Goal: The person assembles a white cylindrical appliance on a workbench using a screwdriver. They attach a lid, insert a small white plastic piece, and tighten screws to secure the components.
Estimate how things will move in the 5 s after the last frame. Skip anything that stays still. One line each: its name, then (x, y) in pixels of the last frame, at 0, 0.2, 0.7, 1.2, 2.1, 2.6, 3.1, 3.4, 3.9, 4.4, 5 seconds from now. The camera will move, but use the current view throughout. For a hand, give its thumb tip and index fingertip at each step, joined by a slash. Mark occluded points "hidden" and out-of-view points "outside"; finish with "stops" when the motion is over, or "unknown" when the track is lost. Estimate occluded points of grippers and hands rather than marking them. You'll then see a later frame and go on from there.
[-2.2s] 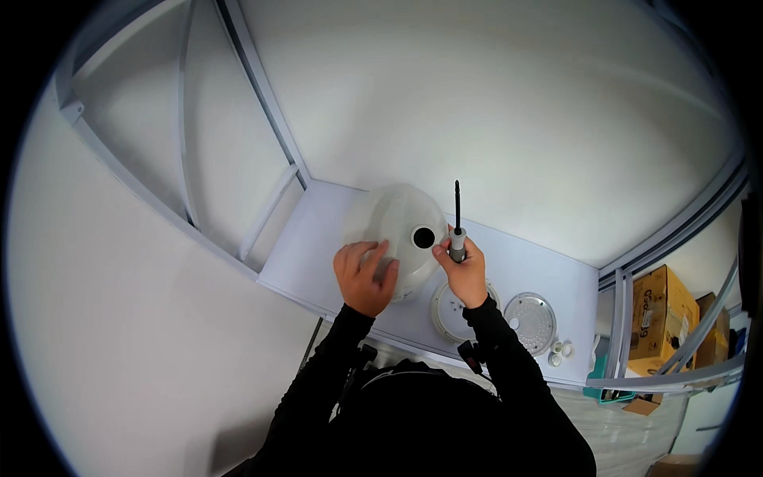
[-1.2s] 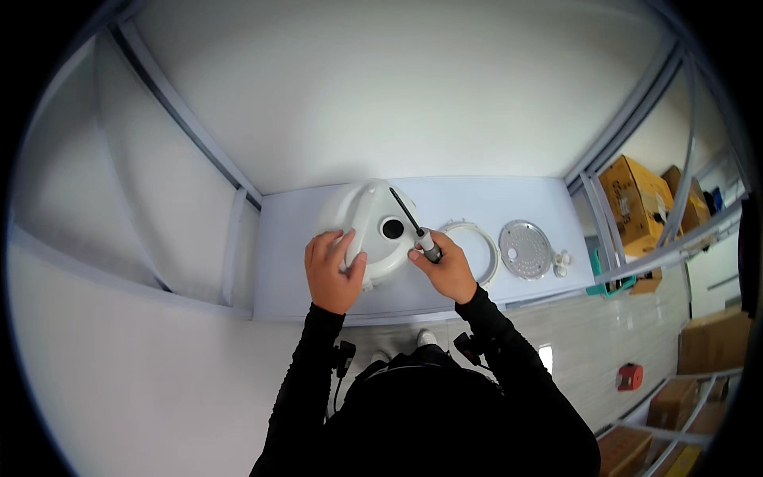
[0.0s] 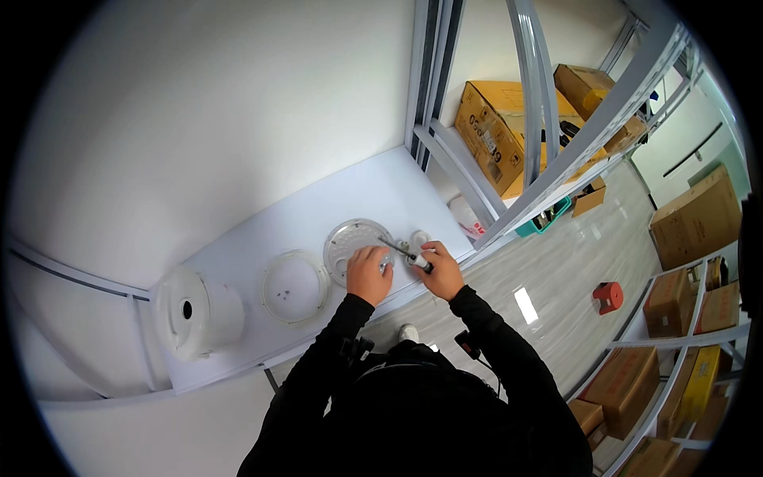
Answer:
screwdriver with grey handle: (412, 256) (405, 262) (407, 259) (441, 202) (322, 291) (314, 341) (323, 358) (313, 360) (307, 343) (307, 332) (407, 243)
white cylindrical plastic valve body: (403, 248) (403, 248) (403, 243) (383, 229) (266, 364) (252, 394) (260, 399) (263, 399) (267, 396) (265, 382) (328, 307)
white plastic valve collar: hidden hidden hidden (410, 220) (297, 325) (280, 361) (281, 374) (281, 381) (289, 372) (286, 363) (342, 298)
left hand: (387, 266)/(386, 250) (395, 258)/(396, 236) (400, 253)/(401, 238) (387, 241)/(377, 217) (292, 352)/(273, 334) (280, 379)/(260, 362) (286, 383)/(266, 370) (285, 384)/(269, 371) (292, 384)/(272, 368) (294, 377)/(268, 357) (348, 309)/(335, 286)
right hand: (416, 269)/(420, 258) (412, 273)/(413, 259) (415, 270)/(416, 256) (417, 224)/(419, 218) (313, 325)/(296, 302) (299, 367)/(283, 353) (300, 385)/(294, 371) (294, 389)/(280, 364) (299, 379)/(288, 353) (297, 362)/(289, 339) (405, 254)/(414, 245)

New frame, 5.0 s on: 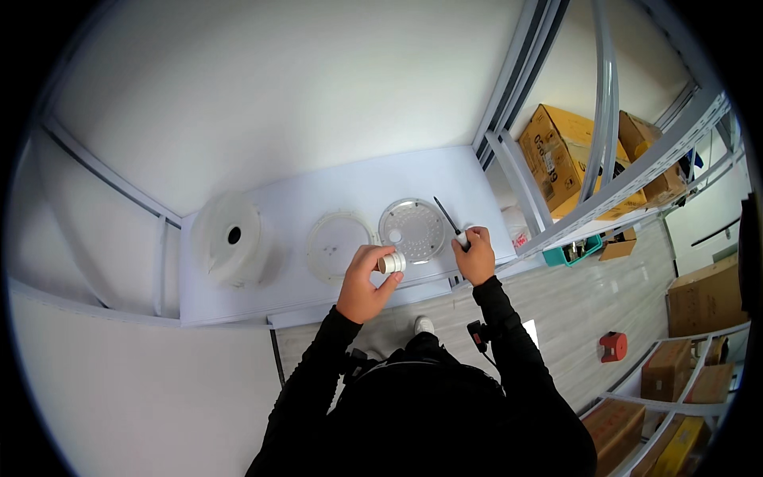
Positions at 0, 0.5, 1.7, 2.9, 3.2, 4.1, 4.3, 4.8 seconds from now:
screwdriver with grey handle: (458, 233) (459, 224) (286, 218) (277, 214) (276, 212) (271, 203) (268, 202) (244, 227)
white cooker lid with handle: (224, 237) (224, 237) (224, 237) (224, 237) (224, 237) (224, 237) (217, 234) (193, 248)
white cylindrical plastic valve body: (387, 264) (423, 227) (217, 246) (237, 237) (236, 237) (229, 238) (229, 239) (197, 268)
white plastic valve collar: (398, 261) (431, 224) (223, 240) hidden hidden hidden hidden hidden
small white plastic cap: (470, 228) (472, 217) (278, 237) (271, 231) (271, 229) (268, 221) (262, 221) (236, 248)
left hand: (398, 274)/(393, 249) (434, 236)/(427, 214) (225, 252)/(214, 231) (247, 240)/(231, 235) (247, 239)/(229, 232) (255, 249)/(211, 231) (258, 258)/(215, 231) (228, 282)/(182, 265)
right hand: (453, 242)/(464, 237) (458, 240)/(465, 223) (280, 247)/(278, 235) (273, 243)/(273, 231) (274, 242)/(272, 230) (271, 234)/(266, 223) (266, 234)/(262, 222) (246, 264)/(236, 246)

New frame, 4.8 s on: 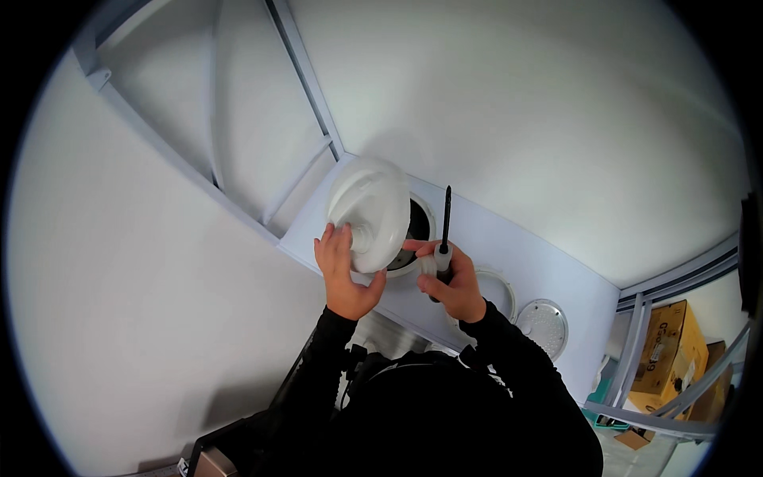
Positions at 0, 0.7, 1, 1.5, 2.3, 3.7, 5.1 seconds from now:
screwdriver with grey handle: (444, 247) (382, 257) (358, 264) (330, 257) (337, 245) (359, 227) (322, 228)
white cooker lid with handle: (368, 215) (333, 214) (315, 215) (295, 211) (304, 205) (293, 206) (295, 203)
white cylindrical plastic valve body: (359, 236) (330, 245) (314, 246) (296, 243) (302, 235) (288, 237) (286, 235)
small white plastic cap: (428, 265) (359, 267) (336, 273) (310, 270) (316, 261) (327, 236) hidden
left hand: (377, 269)/(349, 225) (330, 258)/(324, 231) (317, 256)/(308, 231) (300, 255)/(290, 228) (301, 244)/(295, 223) (310, 258)/(283, 218) (286, 244)/(288, 219)
right hand: (421, 281)/(422, 256) (348, 280)/(356, 254) (324, 285)/(334, 257) (302, 284)/(307, 253) (309, 277)/(313, 247) (327, 238)/(339, 230) (309, 247)/(309, 223)

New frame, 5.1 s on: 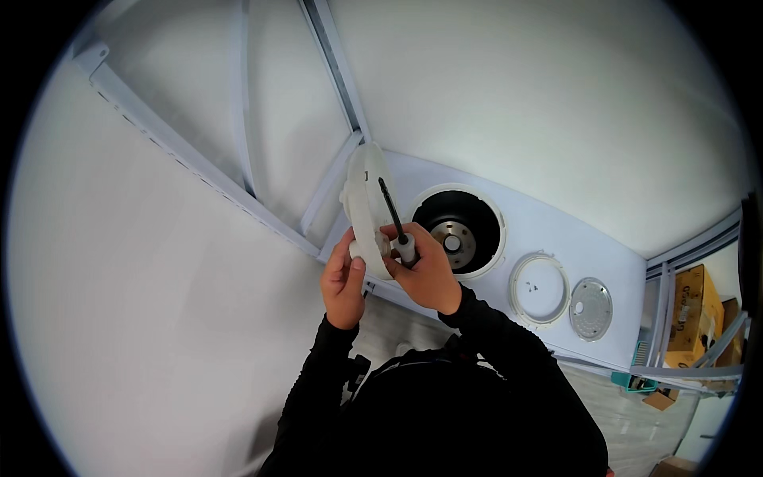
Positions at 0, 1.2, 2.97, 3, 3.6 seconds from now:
screwdriver with grey handle: (402, 237) (426, 233) (439, 250) stops
white cooker lid with handle: (368, 211) (373, 209) (391, 206) stops
white cylindrical plastic valve body: (355, 249) (353, 249) (377, 241) (377, 240) (384, 242)
small white plastic cap: hidden (403, 235) (416, 249) (416, 248) hidden
left hand: (358, 260)/(353, 230) (354, 258)/(349, 230) (380, 255)/(371, 224) (381, 254)/(373, 224) (380, 253)/(379, 225)
right hand: (388, 260)/(386, 233) (400, 245)/(403, 222) (411, 262)/(415, 235) stops

